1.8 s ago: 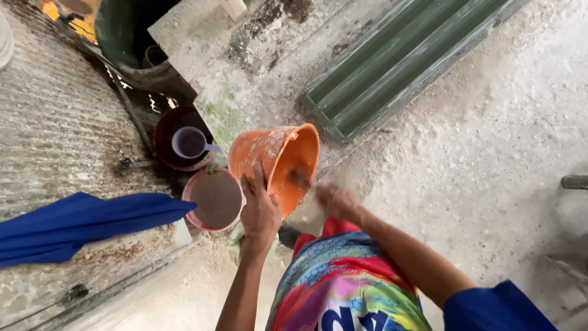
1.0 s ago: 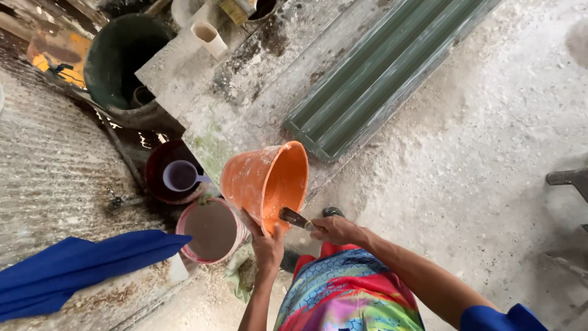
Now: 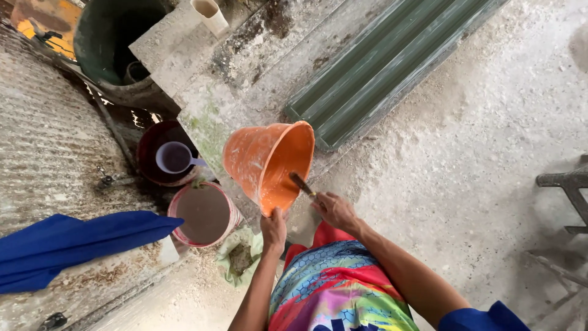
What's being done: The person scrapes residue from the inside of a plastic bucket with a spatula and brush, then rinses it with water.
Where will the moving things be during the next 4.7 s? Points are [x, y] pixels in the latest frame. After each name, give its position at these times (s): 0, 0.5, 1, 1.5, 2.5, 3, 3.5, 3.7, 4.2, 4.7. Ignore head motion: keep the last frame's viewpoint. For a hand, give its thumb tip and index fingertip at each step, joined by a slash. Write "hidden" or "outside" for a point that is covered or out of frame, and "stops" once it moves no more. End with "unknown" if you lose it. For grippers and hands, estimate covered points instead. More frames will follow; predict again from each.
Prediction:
orange plastic bucket: [269, 166] [225, 176] [221, 184] [229, 183] [133, 324] outside [195, 238] [219, 198] [184, 166] [204, 152]
metal spatula with yellow-marked handle: [309, 191] [279, 189] [285, 149] [284, 154] [180, 274] [194, 258] [239, 192] [253, 179] [319, 161] [339, 149]
left hand: [278, 206]/[275, 198] [240, 214]/[252, 208] [238, 223]/[246, 220] [240, 226]/[248, 224] outside outside [199, 283]/[194, 276] [212, 242]/[208, 233] [210, 211]/[193, 195] [187, 185]/[169, 166]
right hand: [316, 204]/[319, 198] [289, 201]/[290, 192] [293, 167]/[294, 166] [291, 170]/[297, 171] [226, 258]/[212, 234] [213, 264]/[205, 256] [261, 204]/[266, 203] [273, 196]/[272, 181] [323, 183]/[325, 185] [341, 171]/[341, 171]

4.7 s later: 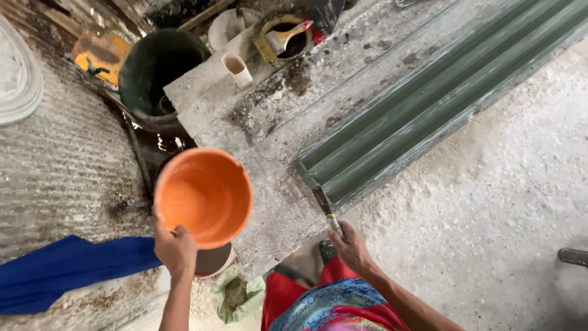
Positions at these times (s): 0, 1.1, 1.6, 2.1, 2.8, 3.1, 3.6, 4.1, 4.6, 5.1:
orange plastic bucket: [203, 198] hidden hidden [246, 209] [245, 164] [260, 176] [269, 208] [278, 216] [284, 216] [278, 222]
metal spatula with yellow-marked handle: [329, 213] [296, 69] [307, 74] stops
wide paintbrush with red-tipped handle: [280, 40] [280, 40] [275, 43] [274, 5] [286, 53] [252, 193] [275, 210] [276, 212] [271, 208] [295, 218]
right hand: [331, 232]/[331, 230] [306, 75]/[299, 68] [277, 38]/[283, 43] [274, 11]/[281, 12] [293, 87]/[288, 70] [266, 206]/[255, 198] [270, 205]/[270, 199] [277, 218]/[270, 213] [260, 216]/[259, 205] [288, 218]/[288, 209]

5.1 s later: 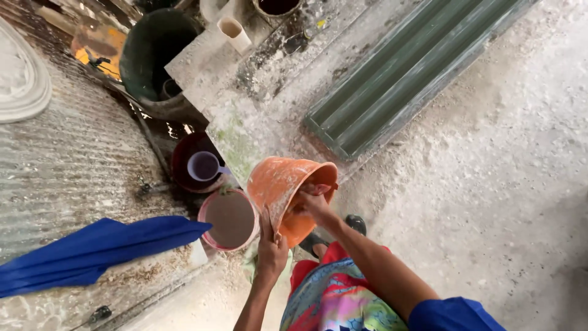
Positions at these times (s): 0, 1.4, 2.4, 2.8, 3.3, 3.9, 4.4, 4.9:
orange plastic bucket: [289, 198] [284, 211] [296, 199] [286, 204] [285, 203] [288, 193] [274, 197] [276, 206]
wide paintbrush with red-tipped handle: [308, 193] [306, 208] [329, 213] [296, 208] [318, 191] [323, 218] [289, 217] [300, 190]
left hand: [280, 231]/[265, 204] [287, 253]/[259, 235] [279, 231]/[258, 218] [279, 225]/[254, 207] [280, 240]/[257, 229] [281, 231]/[259, 219] [270, 223]/[237, 214] [277, 242]/[251, 235]
right hand: [301, 195]/[300, 186] [298, 205]/[298, 201] [333, 211]/[329, 207] [303, 212]/[291, 206] [308, 198]/[309, 191] [331, 214]/[330, 212] [298, 219]/[291, 215] [296, 198]/[294, 191]

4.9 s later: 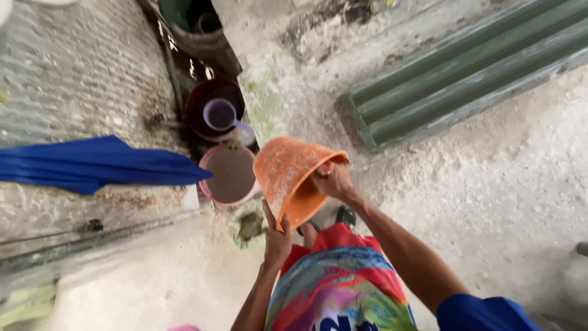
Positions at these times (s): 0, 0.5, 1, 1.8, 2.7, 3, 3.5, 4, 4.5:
orange plastic bucket: [296, 179] [292, 177] [292, 173] [281, 185] [300, 172] [296, 177] [289, 186] [291, 169] [273, 135]
wide paintbrush with red-tipped handle: [323, 170] [336, 173] [340, 178] [313, 176] [345, 180] [303, 193] [327, 179] [345, 185] [370, 163]
left hand: [288, 215]/[262, 200] [284, 214]/[258, 198] [297, 221]/[266, 196] [278, 219]/[252, 209] [291, 208]/[265, 192] [288, 202]/[261, 181] [279, 221]/[255, 209] [272, 195]/[250, 187] [248, 167]/[272, 171]
right hand: [314, 176]/[315, 169] [332, 178]/[333, 174] [339, 184]/[338, 178] [309, 176]/[307, 170] [344, 187]/[344, 180] [314, 200]/[300, 189] [322, 187]/[322, 179] [349, 192]/[348, 185] [392, 176]/[392, 168]

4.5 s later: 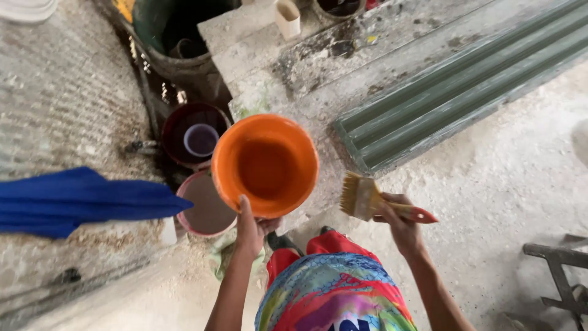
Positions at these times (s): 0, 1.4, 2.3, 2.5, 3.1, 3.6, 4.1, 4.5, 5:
orange plastic bucket: [266, 165] [271, 195] [216, 203] [216, 232] [231, 252] [239, 213] [220, 240] [230, 243] [241, 223]
wide paintbrush with red-tipped handle: [379, 202] [314, 14] outside outside outside outside outside hidden hidden
lavender plastic water dipper: [201, 140] [201, 140] [201, 140] [201, 140] [201, 140] [201, 140] [201, 140] [201, 140] [195, 123]
left hand: [241, 199]/[263, 201] [258, 230]/[253, 232] [220, 235]/[215, 235] [220, 272]/[213, 269] [227, 296]/[233, 287] [240, 260]/[233, 258] [235, 272]/[225, 275] [225, 255]/[216, 259] [242, 248]/[229, 247]
right hand: [383, 206]/[381, 197] [321, 24]/[324, 26] [330, 136]/[341, 116] [328, 130]/[337, 116] [298, 224]/[289, 215] [276, 184]/[273, 186] [236, 181]/[241, 185] [241, 155]/[246, 156] [233, 149]/[237, 148]

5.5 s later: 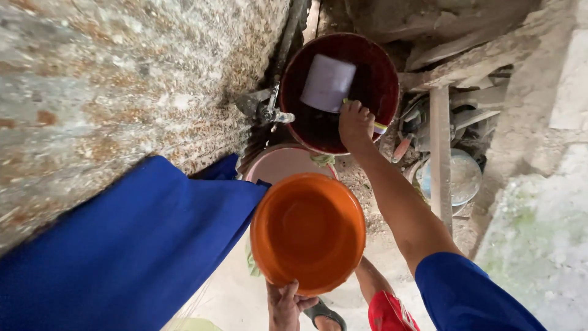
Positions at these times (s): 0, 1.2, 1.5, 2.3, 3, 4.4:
orange plastic bucket: [308, 234] [289, 205] [297, 223] [292, 243] [294, 244] [291, 264]
lavender plastic water dipper: [328, 85] [333, 188] [344, 256] [327, 264] [353, 103] outside
left hand: [294, 278]/[276, 262] [288, 243]/[266, 229] [293, 270]/[276, 248] [290, 290]/[276, 272] [287, 286]/[278, 272] [287, 310]/[271, 288]
right hand: [347, 117]/[350, 109] [356, 171]/[382, 161] [361, 218]/[386, 205] [335, 256]/[344, 242] [359, 128]/[364, 122] [347, 308]/[356, 300]

